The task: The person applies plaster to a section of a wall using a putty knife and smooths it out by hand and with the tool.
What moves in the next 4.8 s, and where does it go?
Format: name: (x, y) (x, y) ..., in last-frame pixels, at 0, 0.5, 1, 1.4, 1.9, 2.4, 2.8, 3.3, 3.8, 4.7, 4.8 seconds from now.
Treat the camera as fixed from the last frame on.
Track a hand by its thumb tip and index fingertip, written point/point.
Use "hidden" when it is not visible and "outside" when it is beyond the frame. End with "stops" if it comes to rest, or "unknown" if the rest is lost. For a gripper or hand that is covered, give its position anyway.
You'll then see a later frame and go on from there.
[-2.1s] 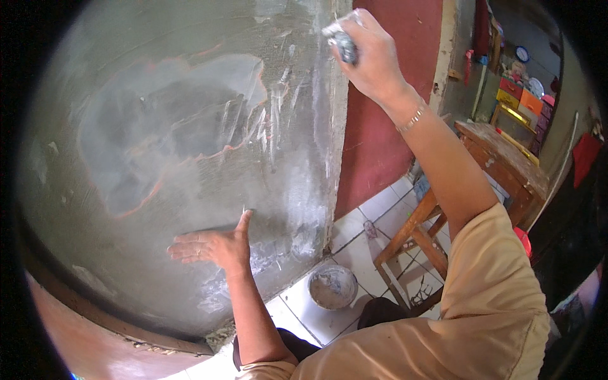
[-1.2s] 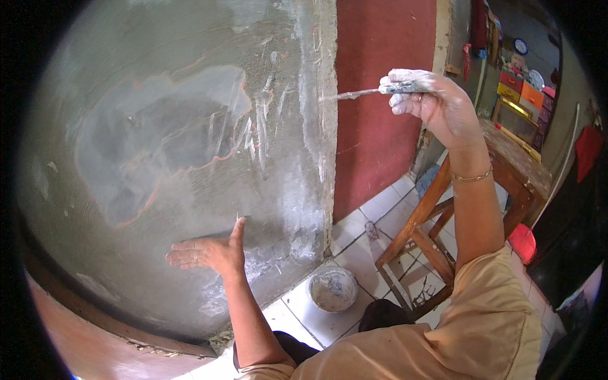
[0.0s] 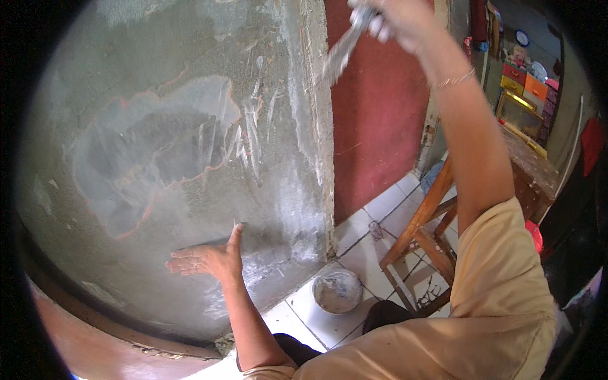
plaster-covered putty knife: (355, 32) (334, 8) (340, 24) (329, 47) outside (345, 13) (343, 27) (337, 64) outside (403, 124) (390, 150)
right hand: (357, 5)/(358, 12) outside outside/(349, 8) (320, 19)/(327, 30) outside outside outside/(357, 6) (337, 35)/(339, 42) outside (432, 146)/(417, 138) (423, 170)/(404, 156)

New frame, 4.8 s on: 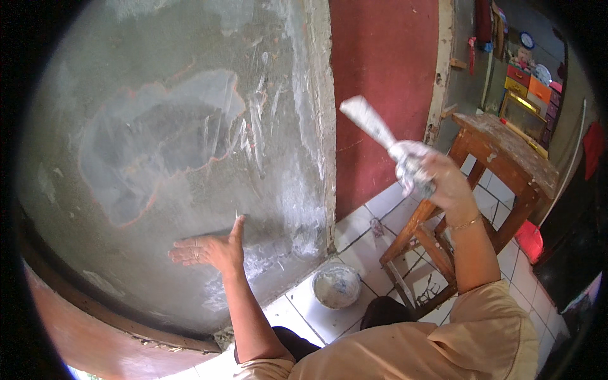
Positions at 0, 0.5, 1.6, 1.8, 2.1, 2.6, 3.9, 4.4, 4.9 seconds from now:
plaster-covered putty knife: (390, 144) (346, 86) (344, 33) (334, 124) (359, 157) (323, 178) (315, 118) (320, 25) (338, 187)
right hand: (422, 164)/(404, 151) (354, 120)/(354, 86) (354, 62)/(351, 53) (346, 144)/(338, 131) (365, 174)/(362, 166) (326, 192)/(323, 175) (324, 138)/(320, 126) (331, 47)/(329, 50) (339, 204)/(338, 191)

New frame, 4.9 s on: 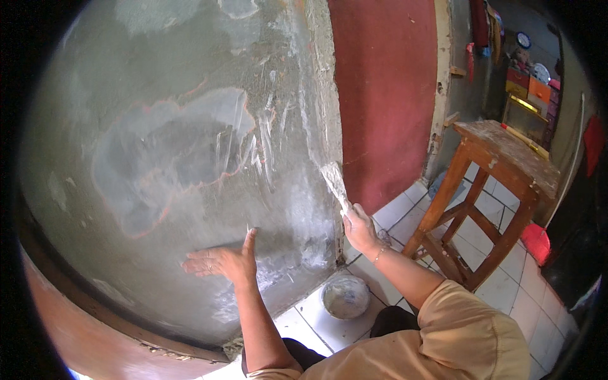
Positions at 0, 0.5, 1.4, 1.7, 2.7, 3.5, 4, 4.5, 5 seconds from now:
plaster-covered putty knife: (344, 200) (335, 127) (351, 99) (349, 111) (371, 44) (355, 20) (355, 44) (370, 139) (359, 74)
right hand: (346, 217)/(344, 205) (339, 148)/(335, 134) (355, 117)/(351, 109) (352, 120)/(349, 112) (380, 64)/(373, 41) (367, 23)/(369, 24) (372, 66)/(364, 58) (379, 158)/(376, 152) (371, 83)/(364, 77)

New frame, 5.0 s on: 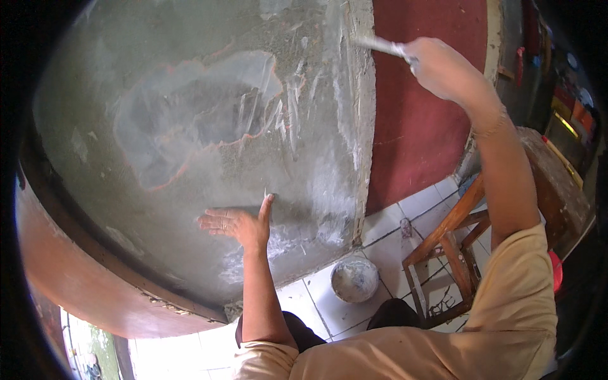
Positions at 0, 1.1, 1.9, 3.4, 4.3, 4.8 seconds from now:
plaster-covered putty knife: (401, 50) (399, 102) (381, 95) (383, 135) (406, 65) (421, 87)
right hand: (413, 62)/(406, 54) (404, 124)/(402, 114) (392, 116)/(389, 112) (400, 146)/(397, 140) (417, 89)/(406, 72) (433, 92)/(416, 88)

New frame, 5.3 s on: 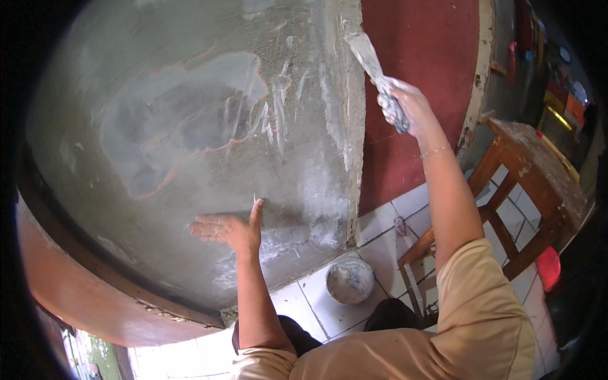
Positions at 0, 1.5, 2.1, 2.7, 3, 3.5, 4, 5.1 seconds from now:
plaster-covered putty knife: (380, 82) (388, 19) (380, 52) (386, 73) (378, 15) (388, 39) (386, 39) (369, 86)
right hand: (386, 87)/(374, 84) (398, 32)/(401, 29) (387, 71)/(379, 56) (397, 93)/(385, 76) (387, 28)/(391, 28) (397, 53)/(398, 55) (392, 53)/(389, 48) (377, 99)/(379, 99)

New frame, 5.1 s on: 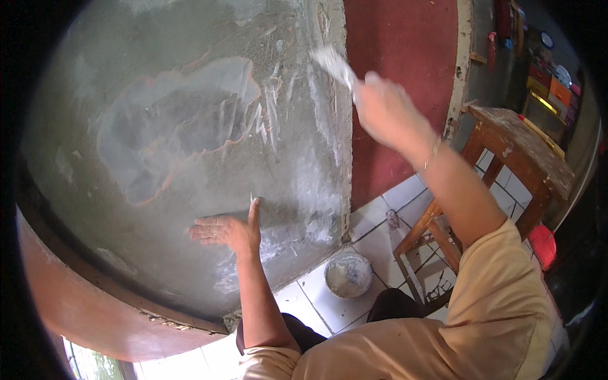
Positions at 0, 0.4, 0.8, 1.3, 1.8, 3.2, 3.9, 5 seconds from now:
plaster-covered putty knife: (353, 84) (369, 57) (367, 54) (369, 34) (373, 25) (391, 21) (389, 36) (351, 52)
right hand: (361, 96)/(363, 95) (375, 78)/(373, 67) (373, 67)/(368, 49) (381, 41)/(373, 33) (381, 30)/(376, 24) (401, 31)/(397, 25) (393, 44)/(389, 38) (361, 63)/(359, 63)

